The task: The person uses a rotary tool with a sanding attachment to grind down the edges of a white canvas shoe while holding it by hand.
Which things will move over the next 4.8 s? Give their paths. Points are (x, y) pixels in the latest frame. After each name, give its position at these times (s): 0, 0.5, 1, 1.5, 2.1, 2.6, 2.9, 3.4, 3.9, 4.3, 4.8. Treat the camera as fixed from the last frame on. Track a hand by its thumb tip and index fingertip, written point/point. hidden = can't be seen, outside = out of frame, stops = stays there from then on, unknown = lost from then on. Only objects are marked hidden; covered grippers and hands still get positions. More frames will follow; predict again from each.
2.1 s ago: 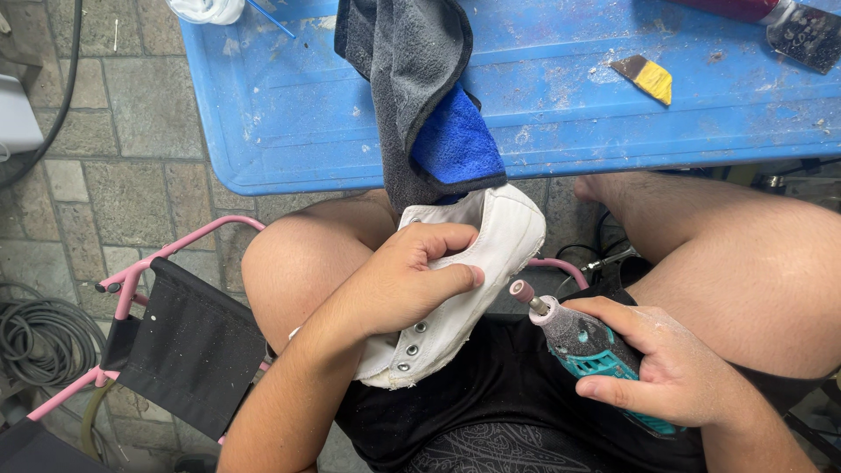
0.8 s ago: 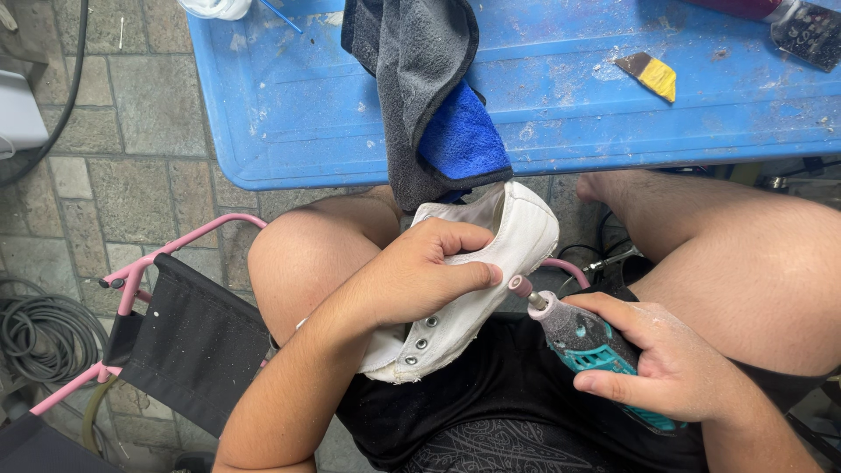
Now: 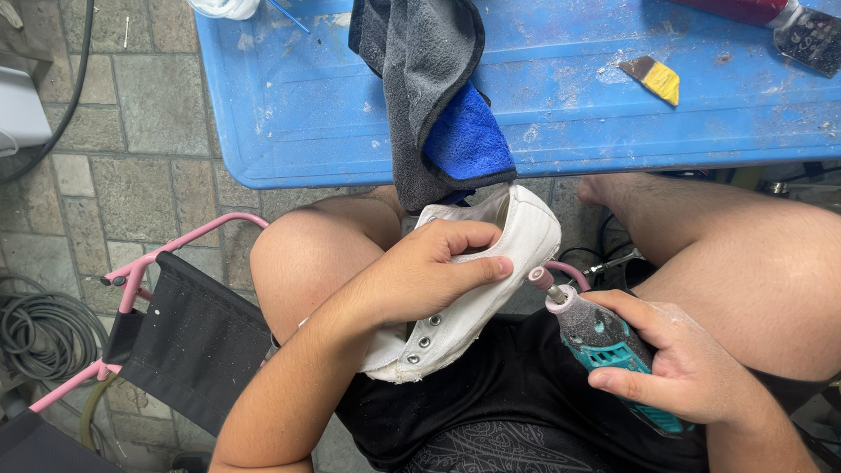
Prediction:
teal and black rotary tool: (610, 349) (602, 352) (598, 354) (597, 354) (590, 359) (593, 356) (598, 350) (598, 351) (590, 361) (591, 361) (601, 351)
right hand: (592, 383)/(571, 308) (587, 383)/(566, 309) (586, 385)/(562, 315) (579, 387)/(555, 316) (575, 391)/(552, 318) (573, 388)/(550, 315) (581, 384)/(559, 311) (583, 384)/(561, 311) (577, 393)/(553, 318) (576, 391)/(551, 319) (581, 385)/(559, 312)

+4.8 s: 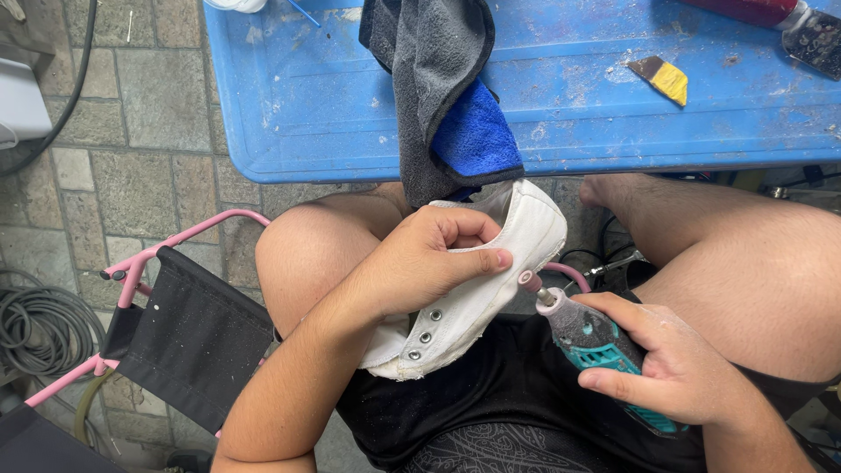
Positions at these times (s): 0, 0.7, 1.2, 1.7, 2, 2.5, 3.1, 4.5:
teal and black rotary tool: (602, 351) (622, 350) (624, 365) (599, 368) (595, 365) (586, 366) (588, 361) (590, 356)
left hand: (506, 260)/(511, 262) (499, 285)/(502, 268) (474, 292)/(481, 249) (484, 293)/(495, 257) stops
right hand: (581, 385)/(561, 311) (611, 384)/(587, 309) (620, 402)/(582, 327) (582, 396)/(553, 328) (577, 393)/(552, 326) (568, 396)/(541, 330) (571, 390)/(547, 321) (572, 384)/(548, 317)

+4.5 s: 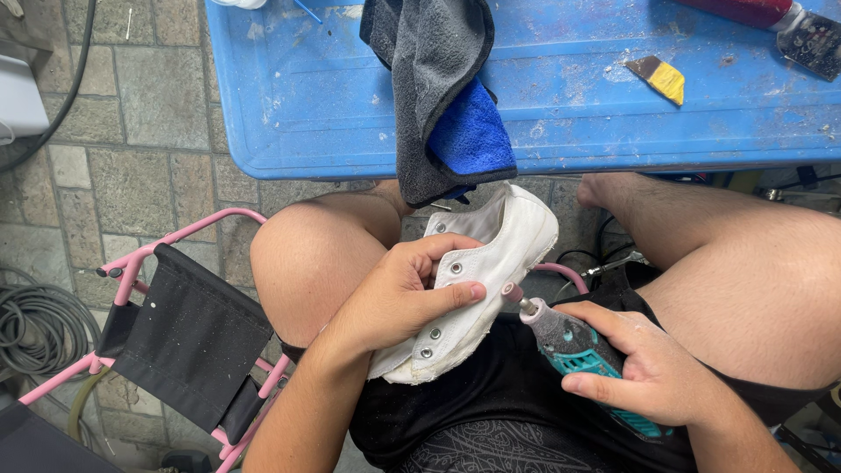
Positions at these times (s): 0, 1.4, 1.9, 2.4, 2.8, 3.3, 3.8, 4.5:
white canvas shoe: (472, 280) (470, 280) (470, 279) (469, 283) (470, 285) (471, 282) (458, 257) (458, 137)
teal and black rotary tool: (585, 359) (584, 362) (584, 366) (589, 357) (596, 354) (633, 353) (668, 354) (640, 347)
left hand: (483, 293)/(493, 258) (473, 285)/(488, 259) (472, 286)/(487, 260) (474, 289)/(487, 263) (474, 293)/(490, 263) (487, 335)/(508, 264) (459, 328)/(474, 278) (502, 185)/(507, 146)
right hand: (566, 387)/(543, 319) (567, 391)/(546, 323) (568, 392)/(546, 326) (571, 387)/(550, 319) (577, 382)/(557, 314) (617, 380)/(594, 308) (684, 392)/(625, 314) (642, 381)/(591, 301)

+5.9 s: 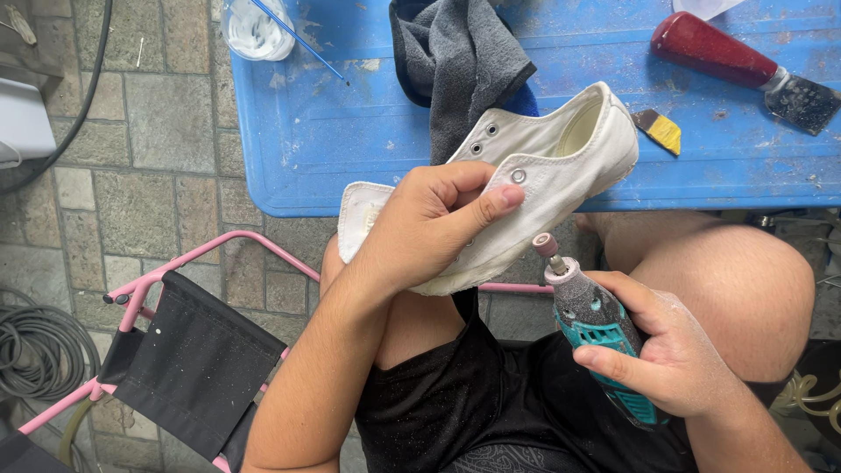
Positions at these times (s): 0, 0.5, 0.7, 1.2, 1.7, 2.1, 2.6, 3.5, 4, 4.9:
teal and black rotary tool: (601, 336) (586, 336) (579, 338) (586, 331) (588, 329) (583, 333) (577, 335) (590, 327) (580, 331) (580, 331)
left hand: (513, 196)/(526, 200) (510, 190)/(523, 197) stops
right hand: (580, 358)/(567, 289) (565, 360)/(555, 288) (557, 361)/(548, 289) (563, 352)/(554, 282) (562, 352)/(553, 283) (557, 354)/(550, 285) (554, 356)/(548, 283) (567, 349)/(559, 279) (557, 353)/(549, 283) (556, 353)/(549, 282)

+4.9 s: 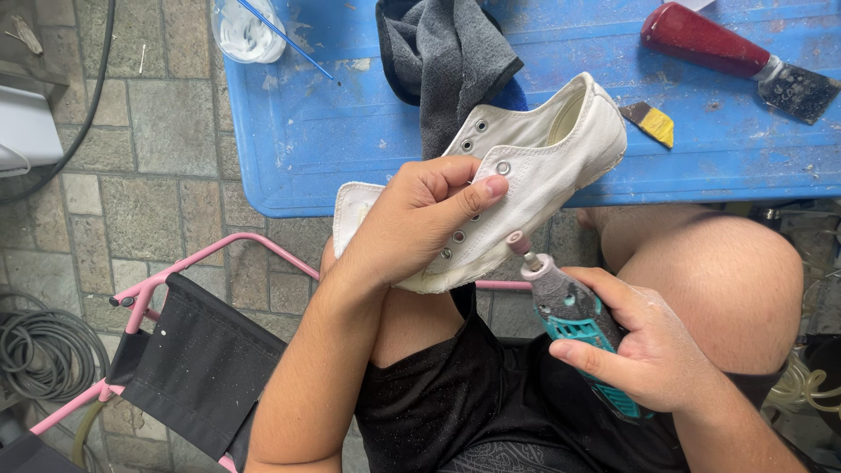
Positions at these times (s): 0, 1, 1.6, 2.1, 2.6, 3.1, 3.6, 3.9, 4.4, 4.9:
teal and black rotary tool: (581, 330) (596, 323) (592, 327) (591, 330) (583, 326) (580, 322) (582, 319) (588, 316) (573, 326) (568, 337)
left hand: (501, 185)/(516, 190) (506, 215)/(521, 198) (501, 190)/(510, 186) (502, 187)/(508, 183) (501, 184)/(510, 178) (501, 183)/(510, 180) (491, 183)/(504, 175) (489, 181)/(505, 174) (491, 180)/(507, 173) (495, 188)/(504, 182)
right hand: (557, 351)/(550, 280) (573, 344)/(568, 275) (570, 348)/(564, 278) (570, 353)/(561, 279) (558, 349)/(551, 275) (555, 347)/(551, 276) (560, 342)/(553, 272) (561, 336)/(557, 270) (550, 350)/(543, 276) (548, 362)/(541, 286)

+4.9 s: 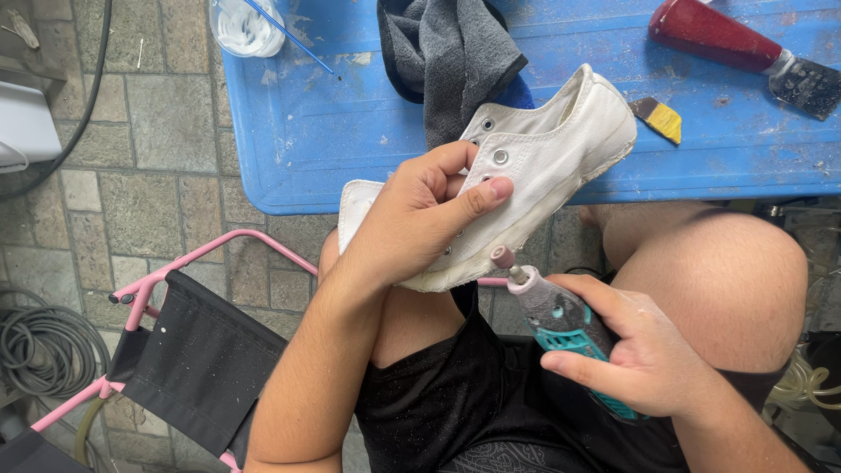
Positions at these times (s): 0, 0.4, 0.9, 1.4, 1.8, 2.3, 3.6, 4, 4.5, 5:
white canvas shoe: (499, 183) (500, 162) (502, 179) (508, 183) (508, 181) (506, 181) (506, 179) (506, 179) (511, 201) (511, 199)
teal and black rotary tool: (573, 339) (610, 348) (593, 344) (593, 338) (579, 341) (584, 337) (579, 337) (574, 341) (604, 344) (601, 339)
left hand: (500, 189)/(509, 182) (486, 201)/(482, 190) (503, 201)/(506, 197) (509, 209)/(517, 203) (507, 208)/(518, 204) (506, 206)/(517, 200) (509, 207)/(517, 206) (509, 205)/(514, 201) (506, 225)/(520, 216) (504, 219)/(525, 208)
right hand: (553, 365)/(545, 287) (597, 382)/(573, 293) (574, 373)/(561, 291) (573, 363)/(561, 288) (559, 368)/(548, 291) (563, 364)/(551, 288) (554, 365)/(545, 286) (549, 370)/(540, 291) (584, 373)/(571, 290) (582, 364)/(571, 288)

